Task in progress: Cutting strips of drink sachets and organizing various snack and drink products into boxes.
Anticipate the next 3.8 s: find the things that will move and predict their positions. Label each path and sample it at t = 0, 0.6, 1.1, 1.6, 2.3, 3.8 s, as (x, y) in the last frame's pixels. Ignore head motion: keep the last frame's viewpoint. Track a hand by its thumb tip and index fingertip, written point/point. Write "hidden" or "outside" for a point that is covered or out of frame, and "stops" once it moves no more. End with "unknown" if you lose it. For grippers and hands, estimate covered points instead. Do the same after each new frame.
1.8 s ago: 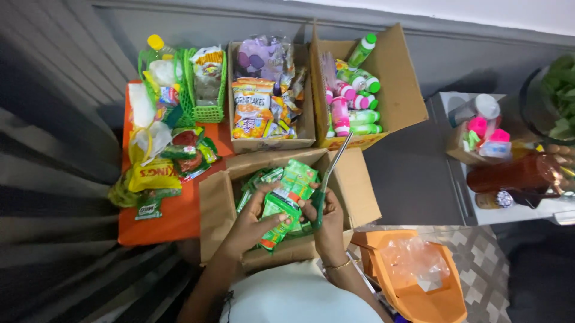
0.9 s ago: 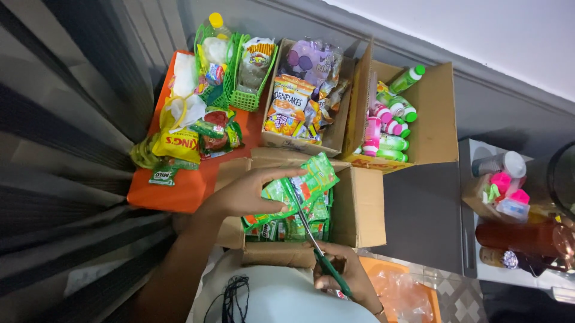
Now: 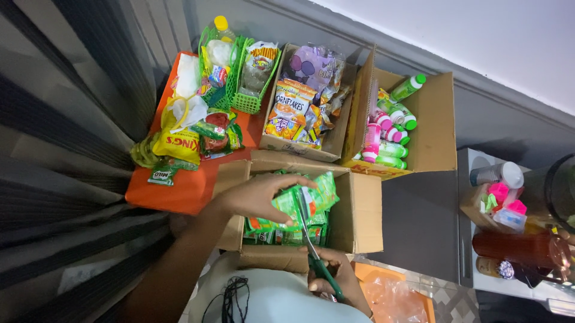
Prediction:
green-handled scissors: (312, 249) (309, 246) (313, 227) (262, 209) (259, 199) (338, 207)
strip of green Milo sachets: (295, 203) (296, 205) (297, 215) hidden hidden hidden
green Milo sachet: (162, 176) (162, 176) (162, 176) (162, 176) (178, 163) (202, 192)
left hand: (290, 224)/(315, 187) (292, 227)/(314, 195) (299, 225)/(307, 192) (216, 188)/(218, 184) (178, 175)/(171, 157) (206, 193)/(208, 193)
right hand: (308, 287)/(302, 251) (300, 282)/(300, 250) (300, 259)/(303, 229) (251, 235)/(254, 209) (246, 222)/(251, 199) (321, 222)/(329, 203)

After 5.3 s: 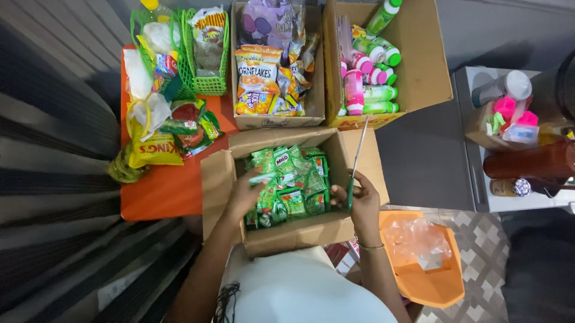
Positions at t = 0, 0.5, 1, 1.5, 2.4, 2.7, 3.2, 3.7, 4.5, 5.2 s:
green-handled scissors: (353, 175) (349, 180) (343, 180) (274, 180) (189, 175) (194, 173) stops
bunch of green Milo sachets: hidden hidden hidden hidden (280, 179) (280, 179) (285, 176) (280, 161) (241, 161) (208, 150)
left hand: (265, 180)/(264, 172) (269, 185)/(285, 170) (255, 178)/(256, 172) (278, 187)/(279, 181) (192, 189)/(181, 184) (196, 181)/(184, 171) (266, 165)/(241, 161) (271, 155)/(263, 156) (212, 153)/(220, 146) (205, 145)/(200, 141)
right hand: (335, 188)/(346, 170) (336, 197)/(349, 179) (332, 196)/(349, 182) (280, 210)/(276, 185) (293, 234)/(287, 207) (311, 185)/(321, 164) (300, 171)/(315, 155) (285, 173)/(292, 142) (236, 200)/(245, 149) (200, 168)/(208, 137)

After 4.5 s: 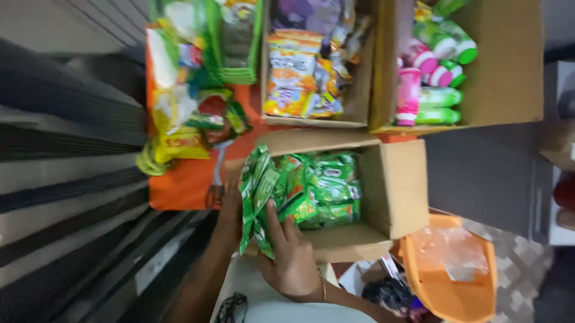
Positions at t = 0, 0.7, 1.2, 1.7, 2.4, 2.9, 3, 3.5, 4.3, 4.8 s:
bunch of green Milo sachets: (268, 196) (234, 157) (224, 159) (224, 159) (224, 159) hidden hidden hidden hidden hidden
bunch of green Milo sachets: (331, 188) (331, 188) (331, 188) (308, 192) (308, 191) (230, 182) (204, 177) (220, 164) (221, 173) (221, 173)
small bunch of green Milo sachets: hidden hidden hidden hidden hidden (268, 233) (268, 233) (268, 233) (304, 216) (310, 213)
left hand: (237, 185)/(246, 171) (231, 154)/(226, 145) (281, 193)/(287, 178) (291, 160)/(289, 164) (295, 172)/(289, 165) (191, 198)/(197, 164) (173, 186)/(174, 155) (224, 161)/(206, 144) (297, 244)/(309, 209) (289, 216)/(302, 195)
right hand: (259, 254)/(273, 201) (224, 184)/(234, 151) (334, 178)/(347, 165) (312, 169)/(324, 154) (306, 189)/(317, 162) (213, 214)/(237, 163) (192, 201)/(216, 154) (225, 202)/(231, 176) (324, 221)/(359, 190) (315, 222)/(328, 187)

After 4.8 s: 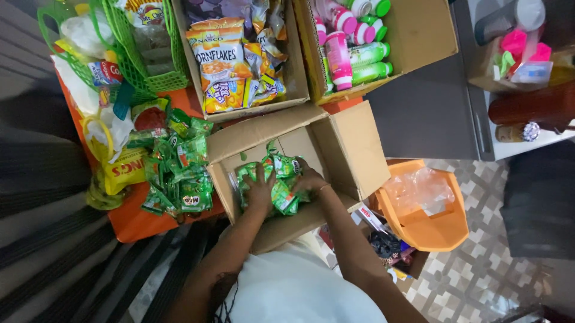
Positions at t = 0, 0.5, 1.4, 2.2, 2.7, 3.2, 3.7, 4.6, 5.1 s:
small bunch of green Milo sachets: (277, 182) (290, 194) (73, 252) hidden hidden hidden hidden hidden hidden
green Milo sachet: hidden hidden hidden hidden hidden hidden hidden (249, 200) (230, 172)
green Milo sachet: hidden hidden hidden hidden hidden hidden (230, 169) (244, 187) (190, 169)
left hand: (266, 195)/(274, 172) (268, 173)/(273, 167) (156, 183)/(159, 149) (141, 164)/(136, 147) (173, 156)/(190, 145) (170, 165)/(148, 159) (235, 173)/(227, 161) (251, 189)/(241, 169) (188, 169)/(180, 159)
right hand: (292, 194)/(297, 157) (287, 187)/(282, 164) (186, 173)/(174, 143) (229, 146)/(229, 133) (214, 181)/(192, 165) (233, 155)/(224, 145) (269, 156)/(269, 154) (253, 186)/(251, 178) (232, 159)/(234, 157)

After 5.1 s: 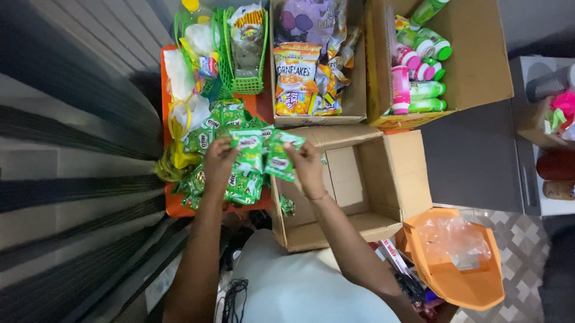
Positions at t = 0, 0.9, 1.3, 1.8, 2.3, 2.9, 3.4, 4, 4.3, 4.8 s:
green Milo sachet: (284, 155) (346, 158) (351, 156) stops
green Milo sachet: (287, 205) (287, 205) (282, 198) (299, 182) (288, 172) (312, 194) (351, 185) (353, 188) (354, 190) (356, 194)
green Milo sachet: (262, 130) (262, 130) (262, 130) (262, 130) (262, 130) (262, 130) (262, 130) (262, 130) (250, 135) (281, 146)
left hand: (243, 150)/(237, 142) (275, 168)/(273, 153) (265, 171)/(265, 158) (302, 198)/(299, 181) (288, 176)/(287, 169) (311, 178)/(308, 177) (282, 157)/(284, 155) (230, 157)/(228, 151) (245, 159)/(248, 134) (265, 162)/(276, 145)
right hand: (283, 149)/(284, 148) (347, 166)/(351, 161) (283, 200)/(274, 180) (295, 178)/(300, 182) (293, 187)/(295, 182) (326, 197)/(327, 195) (360, 197)/(364, 189) (333, 171)/(332, 163) (326, 173)/(323, 159) (308, 164)/(296, 153)

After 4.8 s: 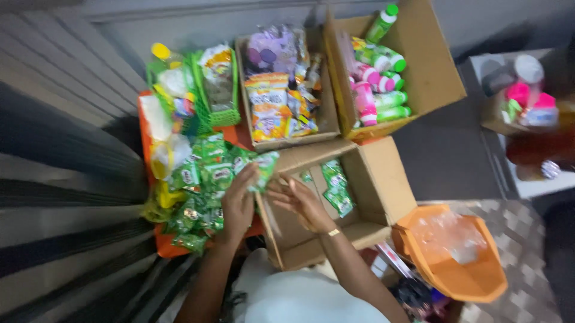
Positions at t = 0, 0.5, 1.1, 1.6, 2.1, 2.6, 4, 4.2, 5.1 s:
green Milo sachet: (262, 170) (327, 188) (329, 184) hidden hidden hidden hidden hidden hidden
green Milo sachet: hidden (247, 162) (237, 164) (275, 174) (331, 180) (333, 174) stops
left hand: (251, 187)/(258, 169) (256, 198)/(258, 187) (234, 180)/(237, 165) (259, 189)/(262, 182) (282, 216)/(287, 207) (280, 220)/(284, 207) (294, 200)/(291, 192) (295, 196)/(290, 195) (248, 211)/(251, 207)
right hand: (292, 183)/(280, 174) (328, 187)/(332, 181) (304, 196)/(303, 184) (301, 181)/(289, 175) (340, 184)/(342, 179) (314, 198)/(316, 192) (391, 278)/(397, 270) (374, 263)/(376, 253) (259, 201)/(261, 199)

